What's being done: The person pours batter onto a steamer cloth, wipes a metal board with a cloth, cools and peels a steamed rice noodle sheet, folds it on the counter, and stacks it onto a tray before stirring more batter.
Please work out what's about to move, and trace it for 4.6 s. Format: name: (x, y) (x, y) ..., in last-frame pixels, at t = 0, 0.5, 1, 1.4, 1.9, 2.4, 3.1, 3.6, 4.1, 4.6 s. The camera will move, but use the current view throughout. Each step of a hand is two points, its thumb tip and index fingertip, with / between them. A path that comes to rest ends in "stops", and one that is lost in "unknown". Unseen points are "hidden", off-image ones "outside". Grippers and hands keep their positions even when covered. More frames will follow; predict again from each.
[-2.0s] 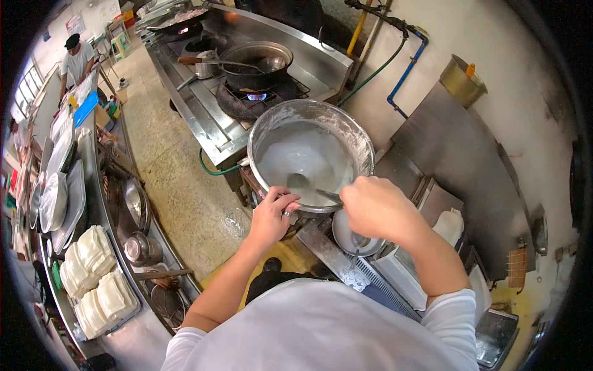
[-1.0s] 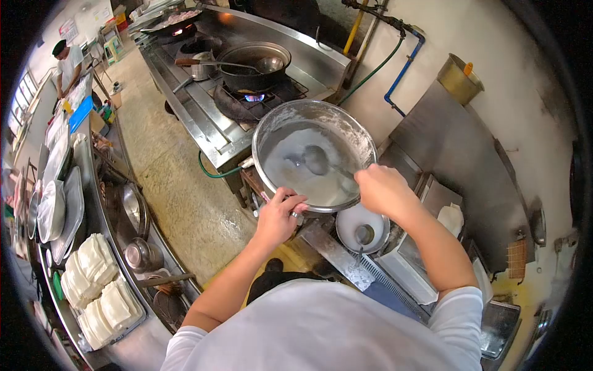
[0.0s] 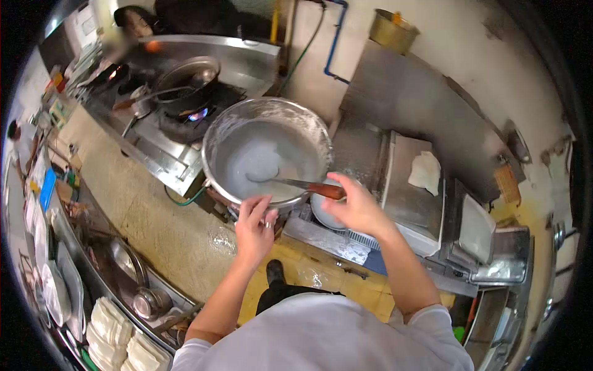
metal ladle with wooden handle: (296, 184) (318, 191) stops
left hand: (274, 210)/(272, 201) (399, 291)/(400, 285) (444, 312)/(447, 304) (469, 274)/(470, 265) unknown
right hand: (324, 207)/(328, 183) (408, 308)/(408, 293) (443, 322)/(446, 312) (466, 302)/(465, 296) (470, 288)/(469, 285) (480, 245)/(481, 236) (473, 246)/(475, 235) (462, 257)/(467, 245) (439, 282)/(442, 268) (448, 234)/(452, 220)

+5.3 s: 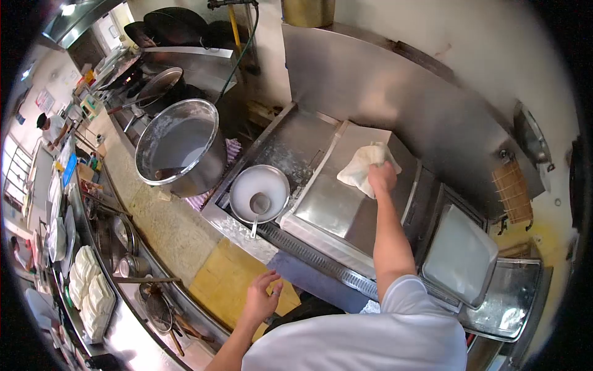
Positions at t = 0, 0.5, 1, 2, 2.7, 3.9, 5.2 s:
steel steamer lid: (357, 185) (334, 157) (137, 253) (134, 343) (131, 347) stops
small folded white towel: (367, 167) (369, 162) (131, 289) (128, 353) (122, 349) stops
left hand: (280, 285)/(279, 277) (247, 297)/(244, 286) (165, 365)/(162, 358) outside outside (276, 368)/(274, 358) (328, 173)/(326, 171)
right hand: (374, 165)/(382, 166) (360, 179)/(376, 179) (156, 319)/(156, 316) (121, 351)/(118, 347) (117, 350)/(112, 345) (292, 358)/(294, 346) (425, 209)/(426, 210)

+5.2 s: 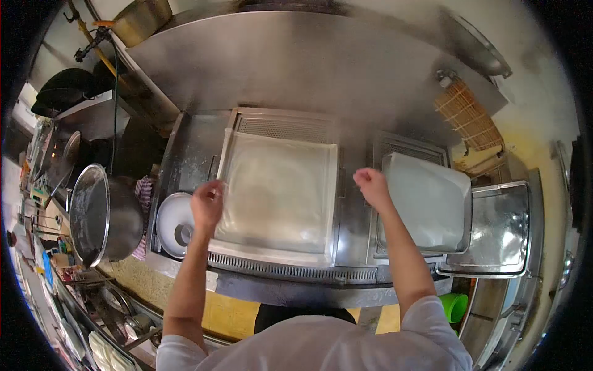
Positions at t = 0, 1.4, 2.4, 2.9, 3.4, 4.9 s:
white steamer cloth: (278, 197) (255, 243) outside outside outside outside
steamed rice noodle sheet: (278, 195) (248, 262) hidden hidden outside outside
left hand: (219, 186)/(218, 183) (122, 244)/(124, 246) unknown
right hand: (355, 176)/(357, 175) (360, 227)/(360, 230) unknown

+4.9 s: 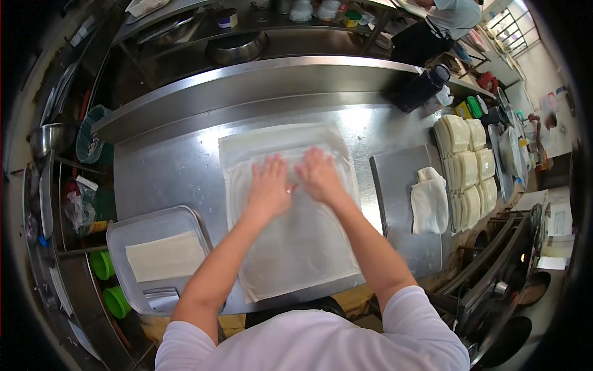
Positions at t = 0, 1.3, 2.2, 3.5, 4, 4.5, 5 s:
white steamer cloth: (292, 213) (299, 238) (294, 238) (301, 236) (298, 241) (304, 254) (307, 254)
left hand: (293, 186)/(282, 162) (229, 233)/(227, 224) (234, 237)/(228, 225) (250, 231)/(242, 207) (236, 224)/(235, 221) (257, 307)/(258, 298) (287, 304)/(287, 295)
right hand: (297, 168)/(309, 152) (362, 218)/(362, 207) (310, 157)/(328, 119) (341, 177)/(353, 159) (341, 213)/(341, 194) (359, 286)/(355, 275) (324, 231)/(331, 202)

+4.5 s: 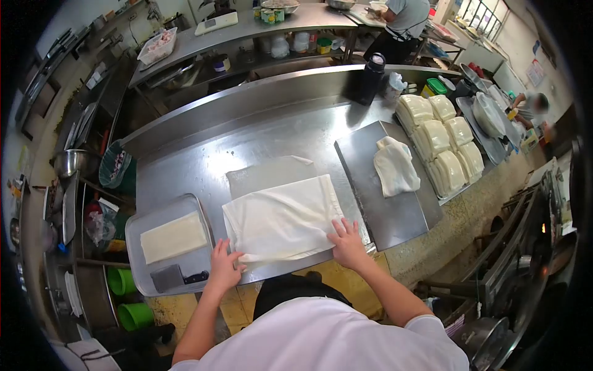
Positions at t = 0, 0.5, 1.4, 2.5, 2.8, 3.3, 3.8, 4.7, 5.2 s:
left hand: (241, 265)/(241, 256) (264, 258)/(264, 249) (330, 281)/(335, 274) outside outside outside outside outside unknown
right hand: (338, 248)/(330, 236) (296, 198)/(300, 175) (341, 286)/(347, 273) outside outside outside outside outside unknown

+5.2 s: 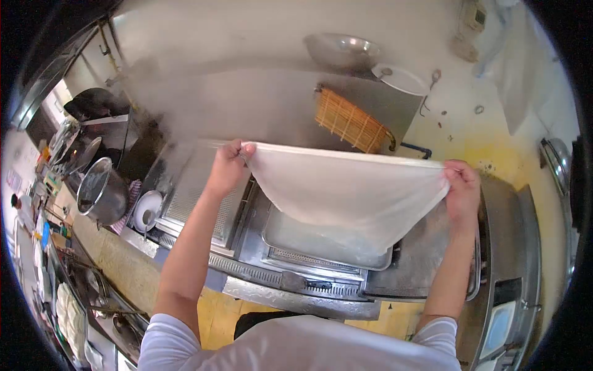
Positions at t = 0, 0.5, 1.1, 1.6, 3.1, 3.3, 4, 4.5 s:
white steamer cloth: (345, 197) (141, 172) (81, 185) (78, 184) (200, 193) (197, 191) (188, 189) (186, 186)
left hand: (252, 144)/(256, 150) (107, 122)/(116, 121) (69, 142)/(74, 138) (72, 153)/(77, 151) (186, 152)/(185, 150) (182, 148)/(181, 147) (181, 161)/(186, 152) (173, 160)/(179, 152)
right hand: (448, 171)/(445, 163) (360, 82)/(365, 77) (121, 133)/(133, 130) (121, 168)/(131, 167) (256, 162)/(261, 157) (240, 169)/(250, 162) (180, 155)/(183, 155) (158, 211)/(163, 208)

